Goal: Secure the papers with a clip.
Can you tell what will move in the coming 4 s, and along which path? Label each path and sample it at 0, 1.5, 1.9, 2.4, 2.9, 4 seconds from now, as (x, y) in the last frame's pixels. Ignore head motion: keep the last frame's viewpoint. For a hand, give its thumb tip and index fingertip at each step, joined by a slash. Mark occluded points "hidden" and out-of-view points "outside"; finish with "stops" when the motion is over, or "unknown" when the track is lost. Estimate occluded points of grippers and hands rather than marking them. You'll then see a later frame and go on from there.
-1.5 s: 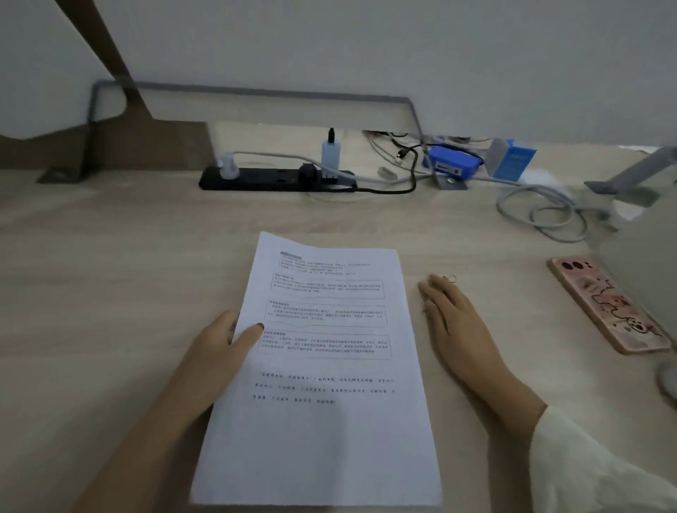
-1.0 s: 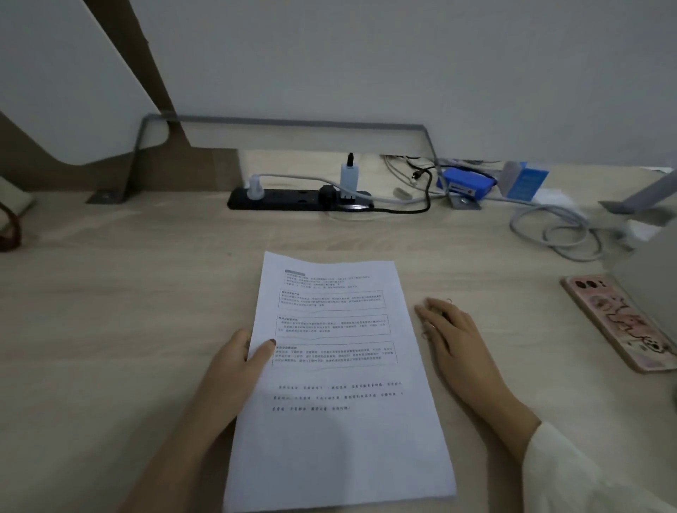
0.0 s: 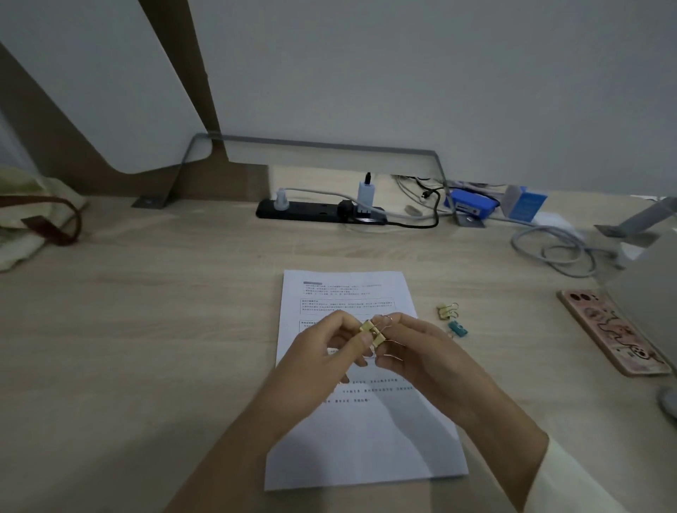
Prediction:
stack of printed white papers: (358, 379) (356, 352) (356, 353) (356, 356) (359, 351) (339, 331)
yellow binder clip: (371, 334) (334, 291) (334, 290) (334, 291) (336, 290) (288, 264)
left hand: (369, 331)/(370, 340) (313, 289)/(305, 272) (301, 279)/(295, 267) (309, 295)/(303, 274) (297, 272)/(297, 277) (283, 271)/(285, 275)
right hand: (374, 324)/(365, 331) (335, 275)/(332, 292) (335, 274)/(333, 289) (334, 277)/(333, 288) (338, 274)/(334, 287) (288, 254)/(288, 258)

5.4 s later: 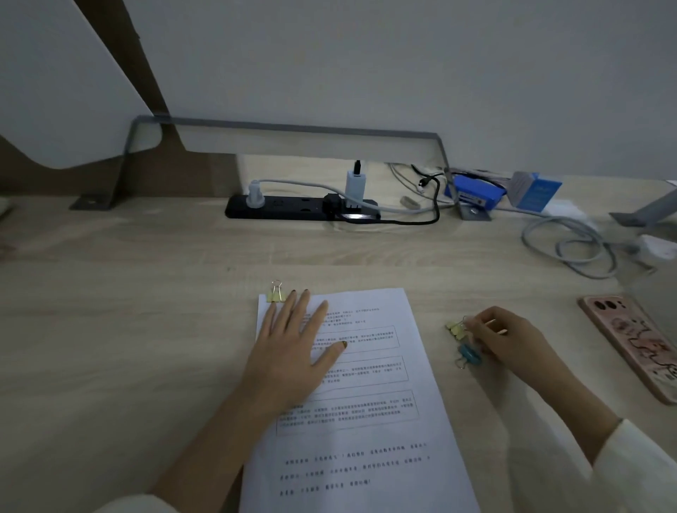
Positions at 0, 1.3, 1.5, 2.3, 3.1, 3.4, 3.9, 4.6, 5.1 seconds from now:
stack of printed white papers: (349, 404) (349, 402) (346, 400) (345, 391) (337, 407) (345, 433) (347, 441) stops
yellow binder clip: (456, 330) (350, 282) (342, 285) (336, 294) hidden hidden hidden hidden (345, 338)
teal binder clip: (469, 354) (469, 354) (469, 354) (469, 354) (469, 354) (469, 348) (412, 316) (411, 310) (408, 321)
left hand: (341, 341)/(324, 287) (332, 302)/(323, 284) (332, 304)/(322, 298) (325, 297)/(324, 299) (378, 299)/(359, 290) (398, 321)/(375, 317) (421, 328)/(411, 327) (402, 328)/(402, 323) (401, 331)/(394, 337)
right hand: (464, 319)/(467, 331) (348, 265)/(348, 274) (338, 269)/(340, 275) (326, 281)/(329, 287) (445, 348)/(456, 343) (473, 334)/(470, 342) (410, 300)/(413, 317) (411, 290)/(408, 313) (394, 302)/(409, 314)

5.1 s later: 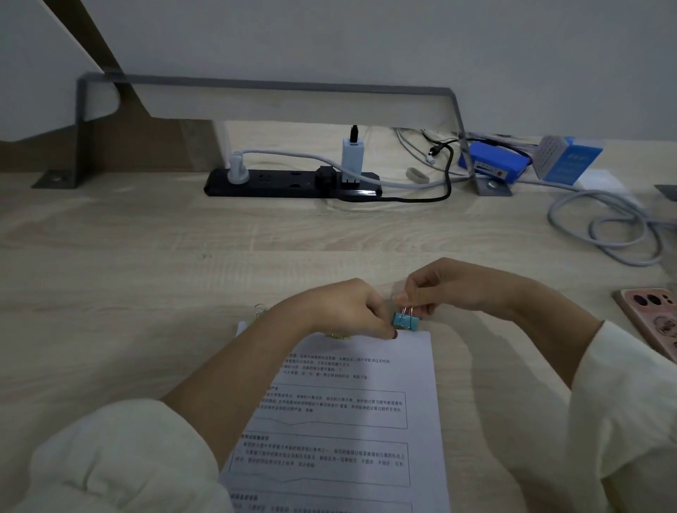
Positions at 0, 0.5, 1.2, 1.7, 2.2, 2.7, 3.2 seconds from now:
stack of printed white papers: (330, 450) (326, 449) (319, 451) (309, 430) (153, 418) (23, 364) (29, 297)
yellow binder clip: (260, 311) hidden hidden hidden (125, 267) (27, 235) (30, 197)
yellow binder clip: (335, 335) (335, 335) hidden hidden (176, 266) (62, 242) (62, 197)
teal binder clip: (405, 322) (402, 326) (399, 329) (361, 262) (215, 269) (78, 254) (80, 198)
left hand: (399, 331)/(390, 335) (391, 328)/(390, 330) (382, 322)/(381, 328) (334, 256)/(345, 257) (120, 415)/(119, 349) (3, 374)/outside (5, 312)/outside
right hand: (391, 297)/(408, 312) (380, 307)/(402, 314) (383, 308)/(393, 329) (389, 439)/(373, 393) (232, 410)/(215, 386) (32, 425)/(109, 323) (40, 328)/(99, 267)

